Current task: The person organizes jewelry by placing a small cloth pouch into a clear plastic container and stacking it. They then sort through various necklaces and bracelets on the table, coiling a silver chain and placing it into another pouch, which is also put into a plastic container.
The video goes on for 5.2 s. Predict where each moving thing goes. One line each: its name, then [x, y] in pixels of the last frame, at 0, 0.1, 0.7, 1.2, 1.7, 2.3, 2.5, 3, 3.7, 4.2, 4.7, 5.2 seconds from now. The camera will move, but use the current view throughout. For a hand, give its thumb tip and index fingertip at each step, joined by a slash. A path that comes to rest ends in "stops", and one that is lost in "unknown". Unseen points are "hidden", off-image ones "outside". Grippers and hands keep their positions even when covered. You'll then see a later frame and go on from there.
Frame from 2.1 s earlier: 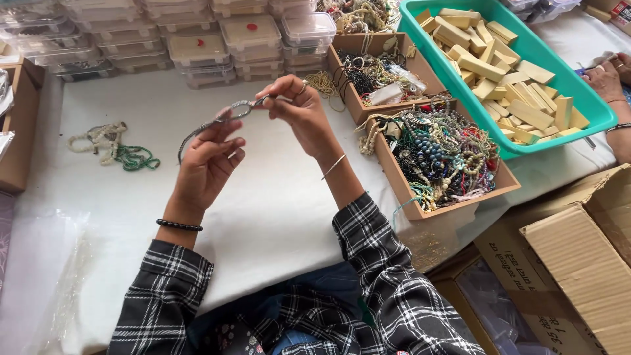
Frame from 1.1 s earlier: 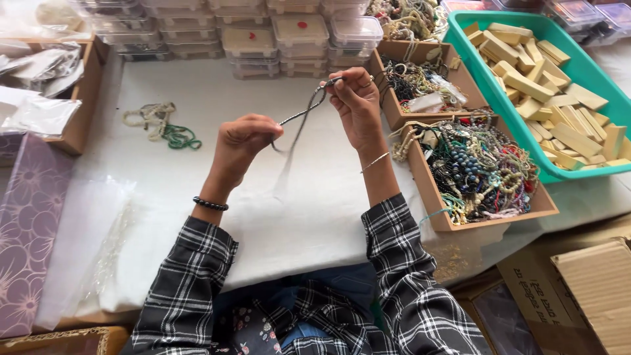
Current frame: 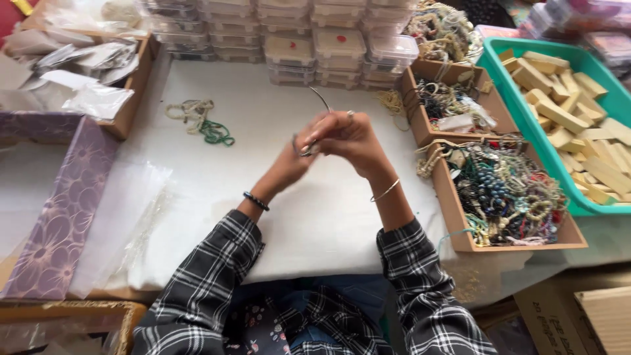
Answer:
dark silver chain necklace with pendant: [308, 148] [313, 134] [342, 110] [328, 143] [342, 105] [328, 120] [335, 102] [337, 116] [326, 124] [322, 121] [339, 101] [334, 115]
left hand: [323, 145]/[331, 113] [305, 133]/[308, 95] [302, 115]/[313, 135] [341, 152]/[352, 156] [298, 123]/[308, 123] [303, 117]/[312, 116] [283, 110]/[295, 109] [333, 146]/[341, 147] [331, 170]/[339, 166] [301, 139]/[306, 143] [305, 127]/[313, 120] [305, 131]/[312, 129]
right hand: [316, 145]/[317, 137] [335, 126]/[336, 120] [361, 94]/[366, 86] [330, 125]/[332, 118] [359, 97]/[363, 89] [349, 104]/[354, 94] [351, 98]/[357, 89] [350, 105]/[354, 96] [334, 115]/[339, 106] [342, 107]/[347, 100] [356, 96]/[363, 89] [357, 94]/[365, 86]

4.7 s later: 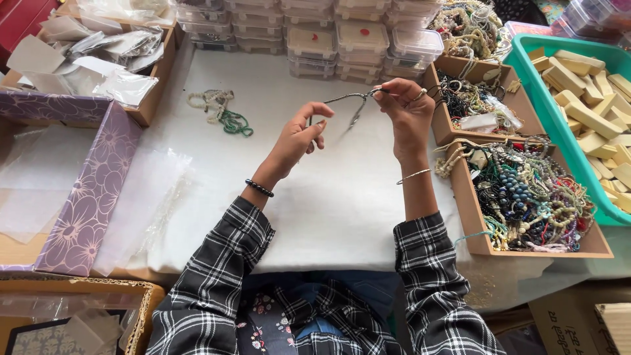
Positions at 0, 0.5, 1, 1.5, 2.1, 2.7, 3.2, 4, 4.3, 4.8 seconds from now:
dark silver chain necklace with pendant: [359, 98] [353, 112] [354, 119] [354, 112] [343, 107] [343, 116] [355, 121] [339, 116] [343, 122] [340, 127]
left hand: [323, 123]/[331, 116] [322, 127]/[330, 125] [354, 162]/[361, 160] [350, 147]/[359, 143] [312, 120]/[310, 117] [290, 106]/[296, 96] [353, 168]/[363, 160] [324, 116]/[343, 122] [287, 104]/[303, 116] [327, 115]/[351, 109]
right hand: [377, 93]/[385, 86] [378, 92]/[387, 84] [368, 98]/[375, 90] [371, 97]/[379, 89] [371, 97]/[380, 89] [374, 95]/[382, 88] [372, 96]/[380, 89] [360, 99]/[365, 94] [375, 91]/[385, 84] [345, 105]/[351, 104]

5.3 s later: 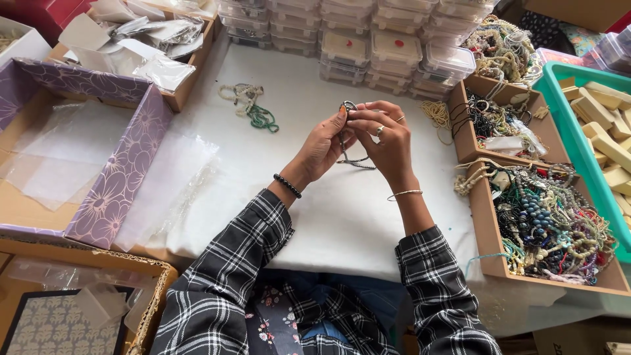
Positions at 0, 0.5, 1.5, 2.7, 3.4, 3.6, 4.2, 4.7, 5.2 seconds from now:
dark silver chain necklace with pendant: [348, 120] [348, 123] [343, 119] [332, 121] [352, 137] [341, 126] [348, 117] [348, 140] [347, 125]
left hand: [340, 109]/[361, 109] [348, 111]/[359, 114] [341, 110]/[343, 102] [325, 114]/[326, 110] [350, 131]/[353, 130] [339, 121]/[342, 118] [343, 114]/[346, 111] [348, 135]/[353, 132] [343, 120]/[345, 116]
right hand: [350, 128]/[348, 120] [363, 115]/[357, 108] [351, 124]/[354, 125] [345, 131]/[342, 128] [378, 110]/[375, 110] [368, 116]/[365, 112] [351, 131]/[349, 126] [354, 134]/[354, 131] [354, 129]/[357, 122]

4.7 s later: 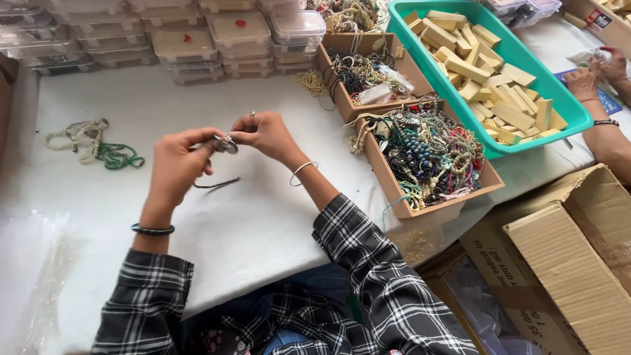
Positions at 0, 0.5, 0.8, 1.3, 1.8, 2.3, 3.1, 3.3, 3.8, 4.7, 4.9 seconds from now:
dark silver chain necklace with pendant: [225, 144] [214, 130] [202, 127] [202, 140] [151, 143] [201, 122] [216, 143] [203, 151] [191, 155] [197, 148] [196, 152]
left hand: [218, 141]/[223, 136] [206, 127]/[206, 121] [192, 119]/[194, 116] [183, 125]/[192, 122] [89, 108]/[138, 141] [183, 111]/[206, 133] [205, 117]/[211, 148] [197, 123]/[192, 147] [176, 128]/[201, 118] [163, 123]/[196, 103] [155, 127]/[190, 104]
right hand: [231, 135]/[231, 131] [225, 132]/[225, 123] [215, 135]/[212, 124] [209, 141]/[209, 134] [207, 151]/[204, 151] [220, 126]/[209, 122] [226, 135]/[213, 125] [212, 136]/[203, 126] [200, 154]/[184, 141] [204, 134]/[189, 106] [203, 150]/[187, 142]

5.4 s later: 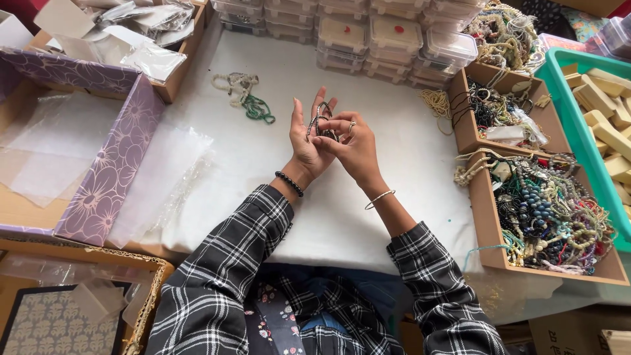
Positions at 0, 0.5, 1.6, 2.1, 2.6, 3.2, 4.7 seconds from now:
dark silver chain necklace with pendant: [323, 128] [321, 130] [308, 123] [321, 137] [336, 146] [333, 145] [324, 141]
left hand: [291, 99]/[325, 87] [279, 104]/[317, 88] [272, 96]/[305, 79] [292, 102]/[330, 92] [303, 105]/[352, 100] [300, 105]/[346, 99] [298, 101]/[335, 92]
right hand: [314, 141]/[319, 125] [340, 117]/[333, 118] [363, 121]/[361, 116] [336, 161]/[337, 154] [346, 119]/[348, 112] [336, 128]/[340, 124] [327, 146]/[319, 141]

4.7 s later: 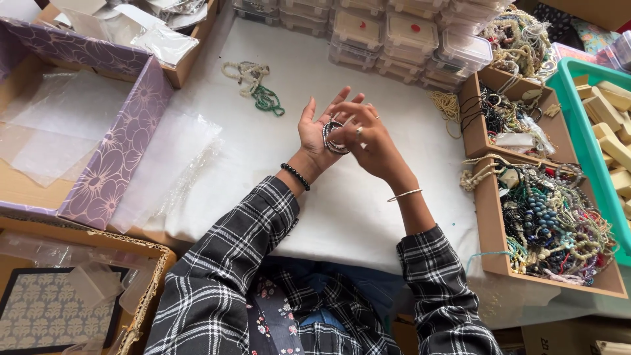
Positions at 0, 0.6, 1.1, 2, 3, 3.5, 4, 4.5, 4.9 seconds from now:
dark silver chain necklace with pendant: [336, 137] [400, 131] [414, 122] [404, 118] [348, 107] [245, 129] [181, 139] [302, 134] [374, 159]
small beige cloth pouch: hidden hidden hidden hidden outside [147, 151] [88, 177] [237, 134] [315, 133]
left hand: [311, 95]/[350, 88] [406, 53]/[370, 62] [110, 40]/[95, 13] outside outside [99, 161]/[86, 161] [135, 199]/[111, 189] [255, 154]/[253, 150] [336, 161]/[326, 156]
right hand: [339, 142]/[332, 138] [420, 113]/[403, 90] [432, 116]/[425, 94] [424, 109]/[411, 88] [363, 93]/[354, 79] [269, 105]/[242, 94] [189, 109]/[157, 115] [309, 108]/[288, 113] [385, 133]/[360, 137]

